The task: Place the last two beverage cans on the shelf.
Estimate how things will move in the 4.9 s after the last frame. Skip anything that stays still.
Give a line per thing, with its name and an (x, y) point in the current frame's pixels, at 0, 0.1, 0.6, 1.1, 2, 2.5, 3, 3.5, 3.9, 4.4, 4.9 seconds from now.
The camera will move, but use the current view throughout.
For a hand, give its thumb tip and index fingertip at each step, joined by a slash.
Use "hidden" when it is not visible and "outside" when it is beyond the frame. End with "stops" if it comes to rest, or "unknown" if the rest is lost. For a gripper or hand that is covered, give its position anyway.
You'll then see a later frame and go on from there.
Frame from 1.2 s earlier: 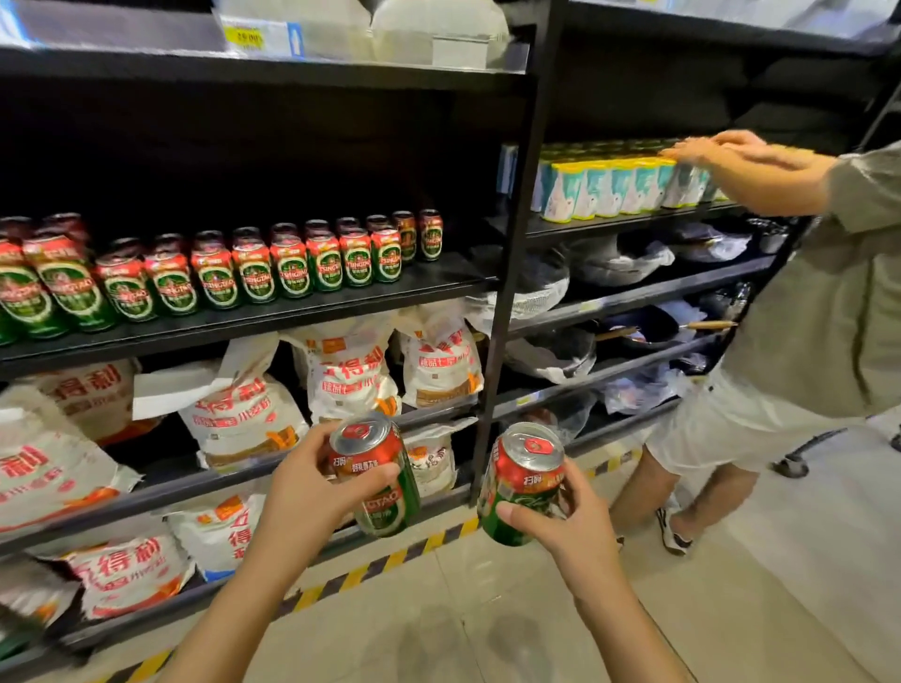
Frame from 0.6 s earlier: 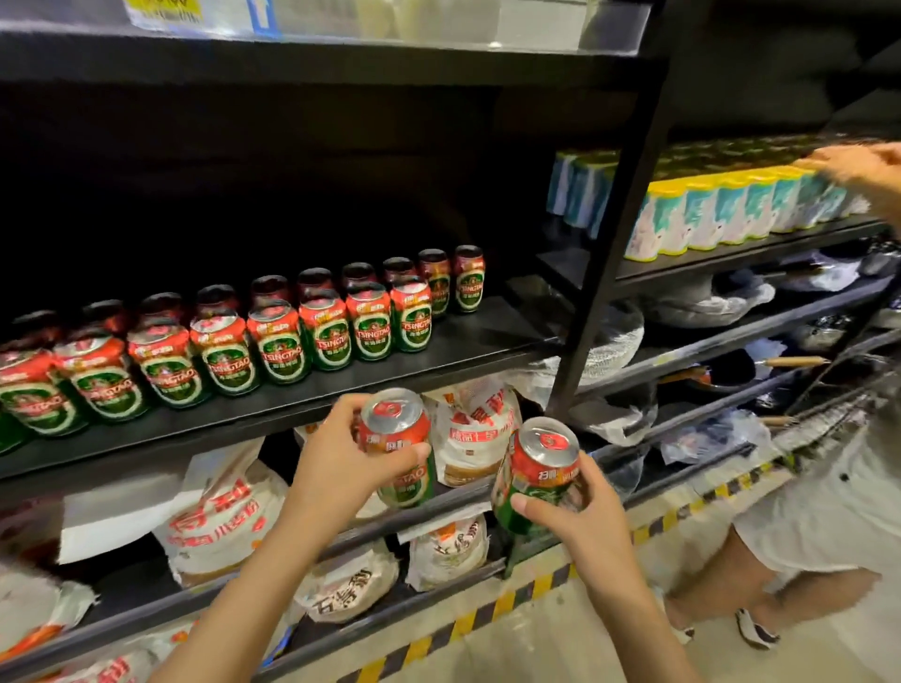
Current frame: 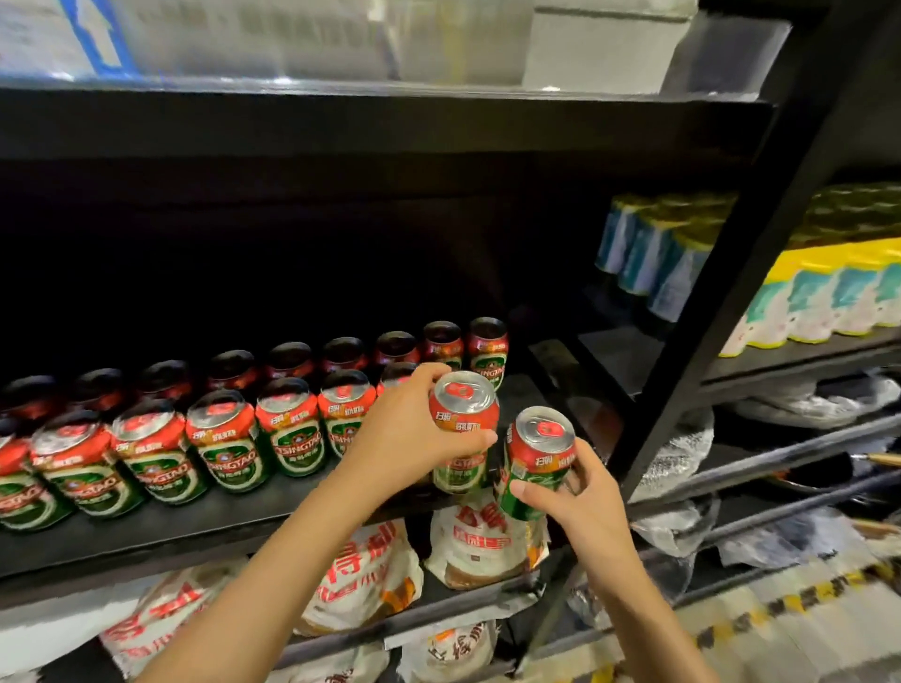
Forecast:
red and green Tsingtao beer can: (462, 430) (474, 409) (479, 387) (463, 392) (459, 393) (457, 392) (457, 392) (459, 398) stops
red and green Tsingtao beer can: (535, 462) (539, 440) (530, 408) (511, 394) (510, 395) (507, 395) (509, 396) stops
left hand: (496, 436)/(463, 373) (507, 415)/(482, 359) (511, 390)/(483, 369) (489, 397)/(458, 357) (482, 383)/(471, 361) (475, 386)/(469, 354) (475, 385)/(472, 355) (476, 396)/(470, 356) stops
right hand: (508, 495)/(533, 438) (515, 473)/(536, 420) (508, 432)/(530, 389) (491, 416)/(508, 378) (486, 431)/(511, 384) (490, 427)/(510, 387) (487, 431)/(513, 389) (482, 435)/(512, 390) (484, 438)/(513, 389) (493, 437)/(512, 389) (496, 439)/(515, 392)

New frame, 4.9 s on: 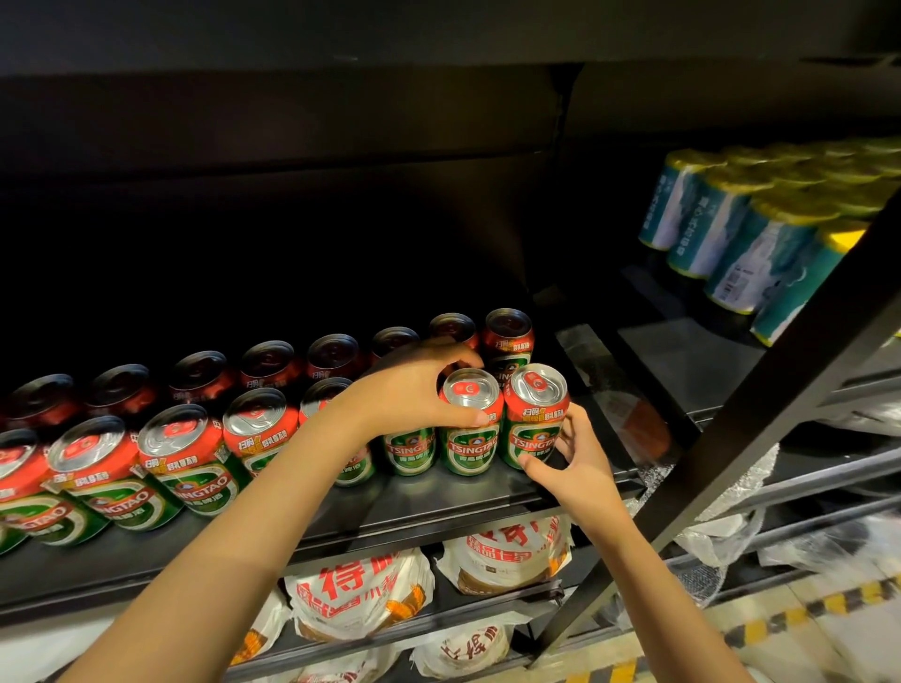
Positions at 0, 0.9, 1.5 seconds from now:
red and green Tsingtao beer can: (534, 415) (530, 403) (527, 395)
left hand: (491, 415)/(489, 367) (492, 413)/(457, 349) (485, 406)/(453, 356)
right hand: (514, 461)/(539, 404) (516, 446)/(540, 396) (513, 437)/(534, 384)

